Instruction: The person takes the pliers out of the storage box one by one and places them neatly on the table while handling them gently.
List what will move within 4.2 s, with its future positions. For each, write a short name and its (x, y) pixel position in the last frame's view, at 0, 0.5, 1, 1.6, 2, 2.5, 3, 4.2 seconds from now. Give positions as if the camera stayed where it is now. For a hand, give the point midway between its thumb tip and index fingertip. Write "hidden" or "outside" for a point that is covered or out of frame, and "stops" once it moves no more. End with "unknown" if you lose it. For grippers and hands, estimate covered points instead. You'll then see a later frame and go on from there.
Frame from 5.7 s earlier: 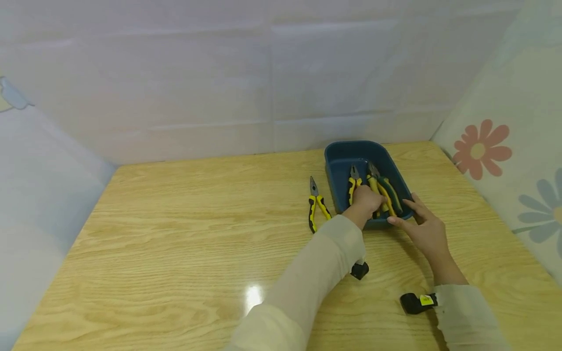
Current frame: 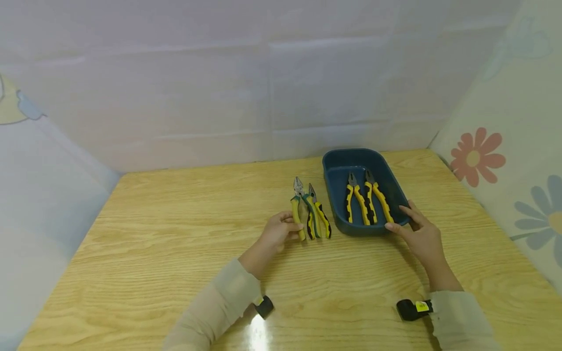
green and yellow pliers: (301, 203) (296, 204) (291, 208) stops
left hand: (307, 221) (298, 221) (293, 223) (293, 224) (293, 225) (294, 227) (291, 230) (303, 219)

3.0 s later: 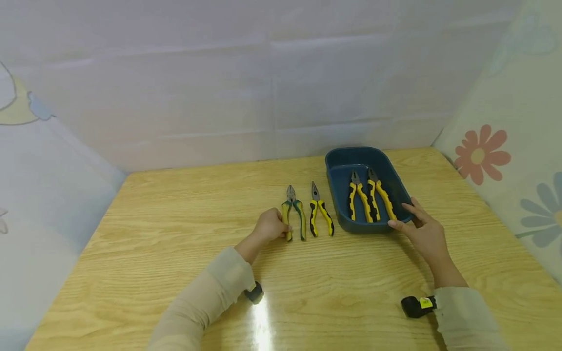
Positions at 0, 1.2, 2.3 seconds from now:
left hand: (294, 227) (306, 216) (327, 212)

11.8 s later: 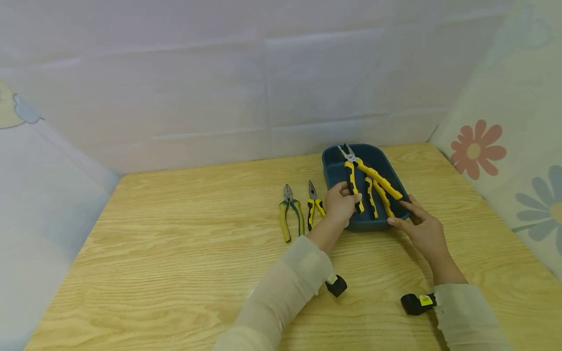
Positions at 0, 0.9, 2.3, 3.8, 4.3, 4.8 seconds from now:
yellow and black combination pliers: (357, 169) (356, 173) (337, 193) (307, 206) (293, 208) (280, 210)
left hand: (363, 188) (360, 196) (341, 214) (308, 228) (295, 230) (282, 231)

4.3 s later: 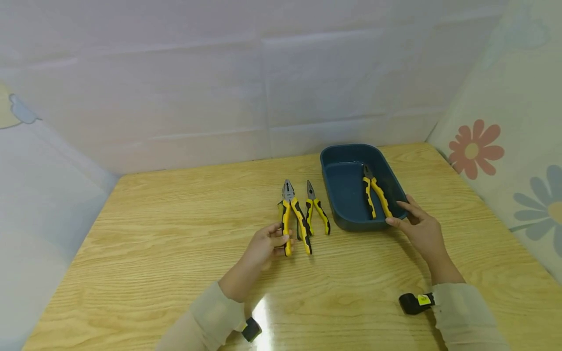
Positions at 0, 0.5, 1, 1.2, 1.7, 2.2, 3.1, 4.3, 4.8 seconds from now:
yellow and black combination pliers: (292, 209) (278, 210) (271, 211) (267, 211) (263, 212) (260, 214) (262, 212) stops
left hand: (293, 230) (280, 231) (274, 231) (271, 231) (266, 230) (263, 230) (264, 228) (263, 223) (278, 214)

